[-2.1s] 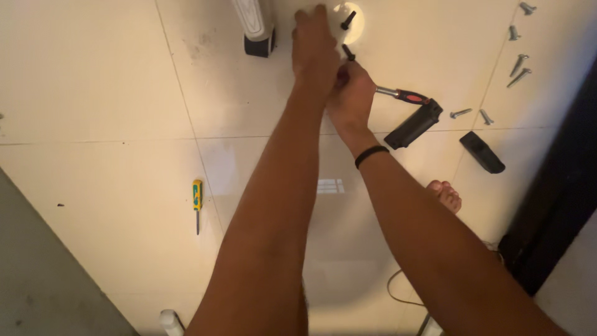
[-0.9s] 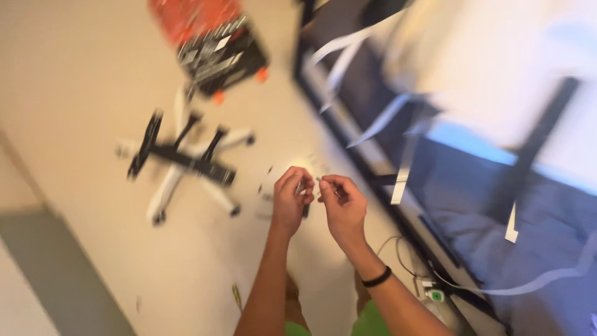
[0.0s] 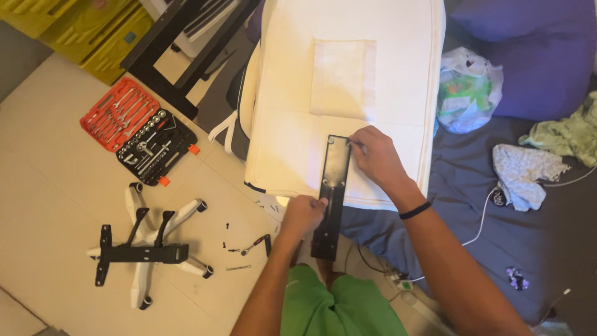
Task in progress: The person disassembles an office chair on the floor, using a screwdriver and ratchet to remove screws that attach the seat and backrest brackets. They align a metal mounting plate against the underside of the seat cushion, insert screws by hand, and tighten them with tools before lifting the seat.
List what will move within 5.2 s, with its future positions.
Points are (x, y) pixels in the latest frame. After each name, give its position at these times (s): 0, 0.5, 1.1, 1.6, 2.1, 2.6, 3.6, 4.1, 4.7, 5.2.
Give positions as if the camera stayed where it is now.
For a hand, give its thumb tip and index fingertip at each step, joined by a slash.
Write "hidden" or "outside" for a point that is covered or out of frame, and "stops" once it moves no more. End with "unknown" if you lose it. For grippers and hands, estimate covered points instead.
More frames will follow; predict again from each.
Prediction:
silver screw: hidden hidden hidden hidden hidden (309, 148) (304, 152) (303, 162) (308, 154) (323, 166)
silver screw: hidden hidden hidden hidden hidden hidden (315, 160) (312, 172) (324, 172) (335, 173)
left hand: (325, 199)/(315, 214) (333, 205)/(319, 216) (337, 206)/(320, 211) (336, 205)/(317, 213) (335, 141)/(340, 134) (318, 144)/(322, 139) (311, 148)/(316, 141) (310, 160)/(315, 154) (314, 149)/(322, 144) (328, 164)/(334, 160)
right hand: (354, 146)/(352, 140) (357, 151)/(356, 146) (356, 152)/(354, 149) (345, 151)/(360, 155) (351, 148)/(357, 144) (348, 151)/(358, 149) (347, 145)/(362, 149) (329, 146)/(347, 147) (332, 144)/(348, 151) (336, 177)/(336, 170)

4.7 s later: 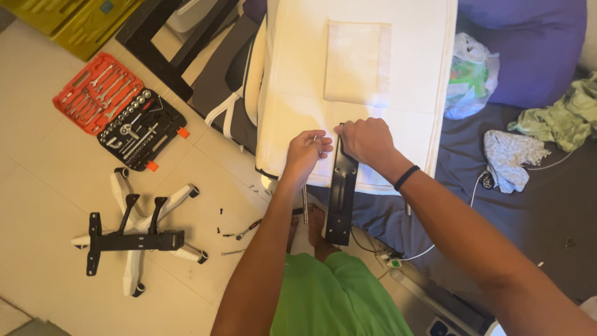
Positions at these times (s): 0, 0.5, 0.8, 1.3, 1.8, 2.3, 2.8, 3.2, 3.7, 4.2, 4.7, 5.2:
silver screw: (314, 139) (329, 151) (321, 148) (329, 161) (335, 168) (341, 171) (337, 166) stops
silver screw: (330, 158) (342, 158) (367, 160) (361, 162) (361, 169) (355, 168) stops
left hand: (321, 135)/(328, 129) (334, 150)/(339, 146) (327, 145)/(330, 143) (327, 160)/(331, 158) (336, 169)/(332, 165) (337, 170)/(334, 166) (334, 172)/(334, 156) (328, 184)/(320, 196) (341, 187)/(334, 196) (340, 188)/(332, 199) (344, 186)/(333, 198) (342, 185)/(327, 192)
right hand: (338, 129)/(353, 137) (343, 163)/(343, 155) (368, 163)/(369, 156) (363, 170)/(362, 164) (364, 167)/(368, 166) (358, 168)/(360, 165) (357, 172)/(355, 167) (353, 169)/(354, 166) (353, 172)/(356, 160) (351, 171)/(355, 164) (351, 169)/(363, 164) (347, 168)/(364, 171)

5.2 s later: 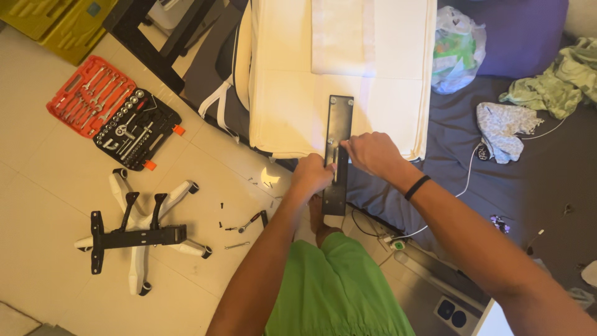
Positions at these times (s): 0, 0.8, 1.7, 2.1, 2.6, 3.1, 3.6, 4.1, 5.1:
left hand: (338, 164)/(324, 172) (336, 165)/(322, 173) (337, 165)/(325, 173) (337, 166)/(326, 173) (334, 147)/(323, 142) (331, 149)/(322, 125) (333, 143)/(319, 112) (331, 145)/(326, 113) (331, 146)/(332, 120)
right hand: (342, 146)/(359, 149) (344, 146)/(356, 144) (328, 150)/(336, 141) (326, 147)/(338, 138) (347, 153)/(355, 165) (340, 161)/(355, 168) (345, 146)/(353, 142) stops

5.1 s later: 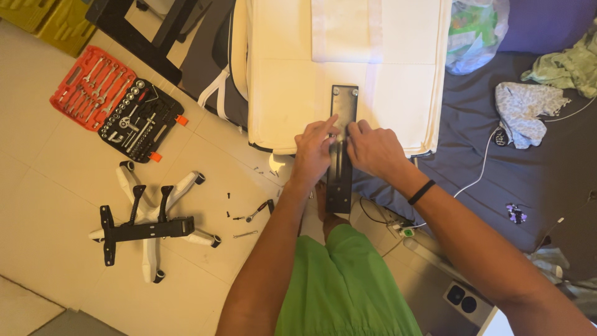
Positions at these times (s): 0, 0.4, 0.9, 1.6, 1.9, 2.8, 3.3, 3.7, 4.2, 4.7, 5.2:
left hand: (335, 138)/(337, 111) (334, 141)/(334, 109) (335, 140)/(336, 110) (335, 137)/(341, 112) (337, 138)/(337, 114) (308, 135)/(307, 114) (345, 86)/(338, 62) (340, 93)/(336, 63) (335, 94)/(337, 67) (336, 93)/(333, 62) (338, 95)/(324, 47)
right hand: (347, 138)/(359, 136) (346, 139)/(362, 142) (350, 142)/(361, 136) (350, 141)/(360, 136) (349, 142)/(360, 140) (339, 181)/(344, 191) (350, 94)/(361, 92) (349, 94)/(361, 98) (347, 96)/(361, 98) (347, 96)/(360, 100) (351, 97)/(361, 95)

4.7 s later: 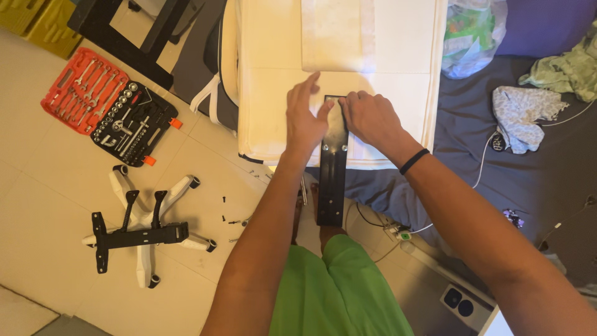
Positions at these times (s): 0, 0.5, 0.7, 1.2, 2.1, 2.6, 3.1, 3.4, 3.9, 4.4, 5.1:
left hand: (330, 100)/(325, 69) (332, 102)/(316, 54) (330, 104)/(309, 57) (333, 102)/(319, 63) (333, 105)/(328, 72) (332, 106)/(335, 74) (333, 103)/(332, 73) (332, 102)/(330, 71) (333, 101)/(327, 70) (333, 101)/(323, 75) (332, 143)/(323, 138)
right hand: (341, 102)/(354, 107) (345, 104)/(355, 102) (342, 102)/(357, 105) (344, 105)/(356, 107) (343, 104)/(356, 106) (343, 104)/(357, 106) (344, 107)/(356, 106) (345, 107)/(357, 106) (341, 105)/(356, 108) (347, 133)/(358, 137) (336, 150)/(350, 156)

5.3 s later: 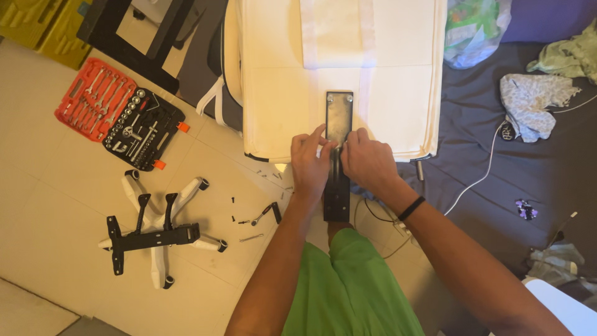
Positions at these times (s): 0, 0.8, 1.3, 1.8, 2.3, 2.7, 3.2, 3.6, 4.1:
left hand: (333, 145)/(327, 126) (334, 143)/(324, 118) (328, 145)/(324, 124) (329, 148)/(330, 143) (327, 152)/(331, 142) (329, 146)/(330, 141) (330, 145)/(329, 139) (331, 145)/(330, 138) (312, 142)/(316, 130)

